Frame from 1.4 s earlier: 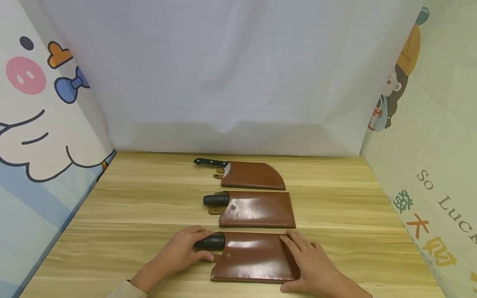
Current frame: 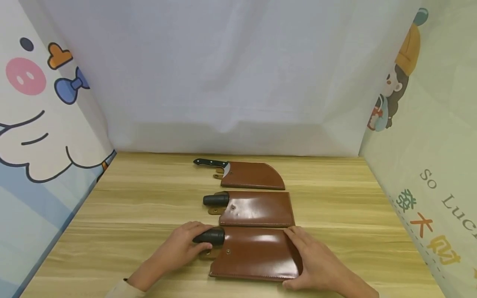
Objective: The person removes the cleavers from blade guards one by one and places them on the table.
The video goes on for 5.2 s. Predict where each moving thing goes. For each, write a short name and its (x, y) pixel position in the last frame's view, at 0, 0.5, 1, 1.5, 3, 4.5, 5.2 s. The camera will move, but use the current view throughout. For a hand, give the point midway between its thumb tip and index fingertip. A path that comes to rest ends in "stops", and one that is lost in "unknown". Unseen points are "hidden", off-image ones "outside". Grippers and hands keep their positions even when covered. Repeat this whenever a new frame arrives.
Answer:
black rectangular cleaver: (214, 237) (212, 239) (211, 240) (210, 237) (211, 237) (207, 237) (203, 236)
brown rectangular leather blade guard: (256, 253) (256, 255) (255, 256) (261, 255) (272, 246) (283, 245) (287, 245)
left hand: (213, 231) (213, 234) (212, 236) (207, 232) (189, 223) (176, 221) (169, 220)
right hand: (278, 248) (279, 249) (280, 250) (283, 249) (294, 243) (303, 243) (308, 243)

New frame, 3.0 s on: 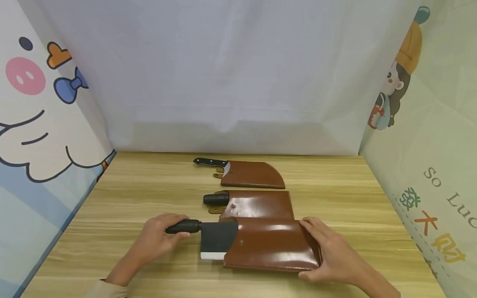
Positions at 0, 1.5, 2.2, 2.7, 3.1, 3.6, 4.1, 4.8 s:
black rectangular cleaver: (212, 236) (208, 236) (204, 234) (201, 235) (198, 235) (193, 240) (191, 249) (192, 252)
brown rectangular leather blade guard: (271, 244) (282, 243) (287, 243) (289, 244) (292, 244) (297, 247) (298, 255) (300, 260)
left hand: (191, 222) (178, 220) (171, 219) (165, 220) (162, 219) (158, 225) (157, 232) (160, 236)
right hand: (293, 241) (302, 241) (306, 241) (308, 242) (312, 242) (316, 246) (316, 251) (317, 255)

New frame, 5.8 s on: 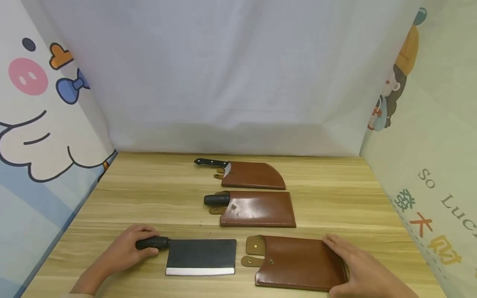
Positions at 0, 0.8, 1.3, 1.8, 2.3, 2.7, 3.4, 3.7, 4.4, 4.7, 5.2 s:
black rectangular cleaver: (194, 254) (203, 266) stops
brown rectangular leather blade guard: (259, 209) (259, 209) (259, 209) (259, 209) (259, 209) (259, 209) (263, 215) (263, 216) (262, 211) (266, 212) (267, 213)
left hand: (163, 238) (185, 201) (207, 190) (217, 194) (219, 195) (219, 198) stops
right hand: (317, 255) (302, 217) (282, 206) (272, 203) (271, 205) (272, 206) (275, 209) (275, 210) (276, 206) (279, 207) (280, 206)

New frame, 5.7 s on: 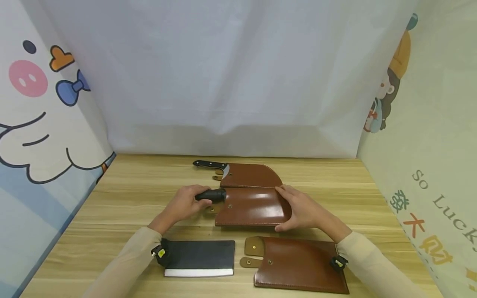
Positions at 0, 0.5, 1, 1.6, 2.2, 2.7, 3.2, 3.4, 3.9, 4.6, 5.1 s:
brown rectangular leather blade guard: (254, 207) (254, 207) (255, 207) (257, 208) (260, 207) (262, 207) (265, 206) (267, 206) (270, 205) (275, 204) (278, 204)
left hand: (211, 194) (211, 194) (209, 193) (208, 193) (203, 193) (198, 192) (195, 192) (194, 192) (190, 191) (185, 191) (180, 191)
right hand: (271, 203) (271, 204) (272, 203) (273, 204) (276, 204) (279, 204) (280, 204) (282, 204) (286, 202) (290, 202) (293, 202)

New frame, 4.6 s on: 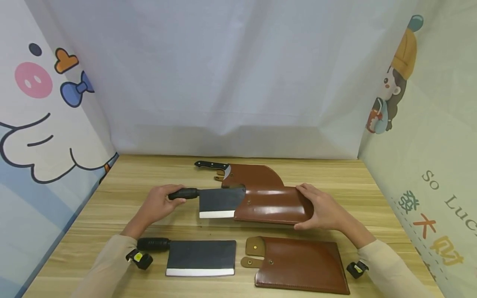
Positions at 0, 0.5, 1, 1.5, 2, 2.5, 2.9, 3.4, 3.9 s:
black rectangular cleaver: (213, 201) (211, 202) (209, 202) (207, 201) (202, 201) (197, 205) (197, 210) stops
brown rectangular leather blade guard: (275, 204) (278, 204) (281, 204) (283, 205) (286, 205) (292, 205) (293, 208) (293, 212) (293, 213)
left hand: (186, 191) (182, 191) (178, 191) (174, 190) (167, 190) (162, 193) (163, 196) (165, 197) (167, 199)
right hand: (290, 202) (293, 203) (296, 203) (298, 203) (302, 203) (308, 204) (308, 208) stops

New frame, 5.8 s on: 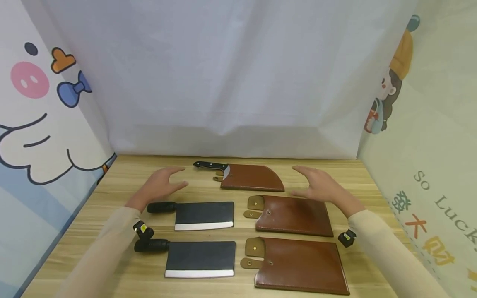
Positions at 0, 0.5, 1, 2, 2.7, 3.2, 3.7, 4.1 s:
left hand: (187, 173) (202, 162) (206, 162) (204, 165) (204, 165) (203, 167) stops
right hand: (286, 178) (273, 172) (264, 174) (260, 179) (263, 177) stops

